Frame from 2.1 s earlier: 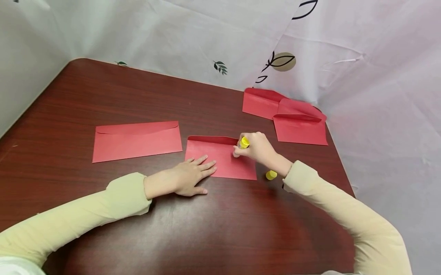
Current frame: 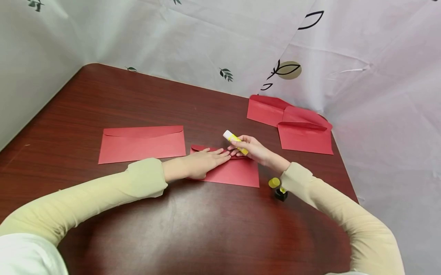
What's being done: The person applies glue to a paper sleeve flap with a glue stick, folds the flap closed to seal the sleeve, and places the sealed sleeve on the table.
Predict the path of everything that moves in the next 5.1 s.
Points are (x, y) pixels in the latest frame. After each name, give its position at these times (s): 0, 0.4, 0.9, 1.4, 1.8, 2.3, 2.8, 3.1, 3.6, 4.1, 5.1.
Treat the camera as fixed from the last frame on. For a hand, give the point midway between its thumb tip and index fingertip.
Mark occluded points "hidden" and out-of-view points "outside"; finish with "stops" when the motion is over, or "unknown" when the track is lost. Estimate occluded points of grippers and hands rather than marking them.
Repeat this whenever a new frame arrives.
yellow glue stick: (236, 142) (239, 146) (239, 148) (239, 148) (240, 148) (251, 149) (257, 150) (258, 148) (265, 149) (278, 147) (289, 151)
red paper envelope: (223, 167) (224, 166) (224, 166) (224, 166) (223, 165) (224, 165) (224, 165) (224, 165) (223, 166) (204, 145) (148, 143)
left hand: (215, 165) (220, 171) (220, 171) (219, 170) (205, 166) (195, 164) (191, 163) (194, 157) (194, 159) (170, 133) (108, 129)
right hand: (230, 143) (231, 146) (231, 149) (231, 149) (231, 149) (242, 149) (249, 150) (250, 148) (256, 149) (272, 145) (285, 148)

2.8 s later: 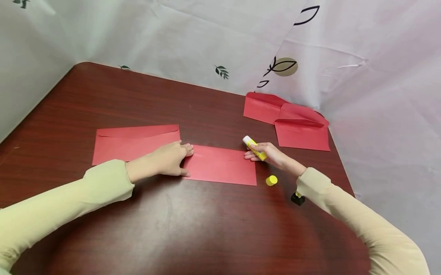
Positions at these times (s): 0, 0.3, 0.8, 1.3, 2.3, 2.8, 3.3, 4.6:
yellow glue stick: (254, 148) (255, 146) (262, 148) (275, 145) (286, 149) (286, 153) (280, 154) (289, 171)
red paper envelope: (220, 164) (221, 165) (220, 165) (200, 144) (143, 144) stops
left hand: (187, 163) (191, 157) (190, 158) (166, 133) (101, 129) (99, 128) (148, 122) (278, 119)
right hand: (246, 148) (247, 147) (253, 147) (269, 143) (282, 146) (280, 151) (277, 157) (288, 176)

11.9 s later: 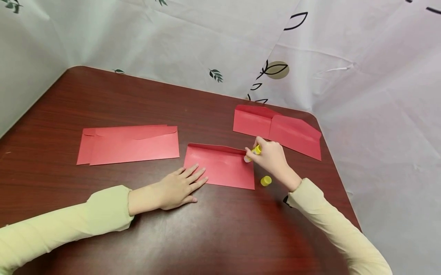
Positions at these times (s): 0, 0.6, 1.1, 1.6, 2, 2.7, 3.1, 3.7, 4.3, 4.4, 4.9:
yellow glue stick: (254, 154) (255, 151) (247, 152) (240, 151) (236, 149) (223, 147) (218, 146) (203, 143) (191, 142) (189, 142) (194, 144)
right hand: (250, 150) (251, 149) (243, 148) (236, 148) (231, 147) (217, 145) (212, 144) (196, 141) (184, 140) (183, 140) (188, 142)

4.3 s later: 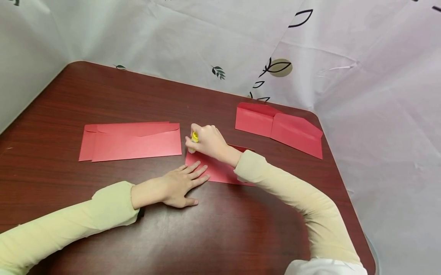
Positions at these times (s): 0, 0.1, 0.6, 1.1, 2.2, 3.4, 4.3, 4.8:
yellow glue stick: (194, 140) (192, 140) (197, 142) (210, 144) (247, 150) (268, 148) (263, 143) (261, 150)
right hand: (187, 138) (186, 138) (192, 140) (205, 142) (242, 148) (266, 143) (260, 139) (257, 147)

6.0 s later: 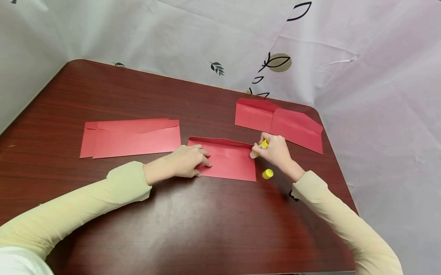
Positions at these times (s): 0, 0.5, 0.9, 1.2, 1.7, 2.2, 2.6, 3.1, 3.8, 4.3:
yellow glue stick: (260, 148) (259, 145) (260, 148) (267, 129) (249, 123) (238, 132) (232, 137) (232, 140) stops
left hand: (202, 172) (202, 172) (202, 172) (203, 173) (212, 151) (211, 156) (215, 161) (220, 166) (220, 166) (210, 165)
right hand: (256, 146) (255, 142) (256, 144) (266, 126) (246, 120) (234, 131) (229, 137) (228, 141) (226, 144) (229, 145)

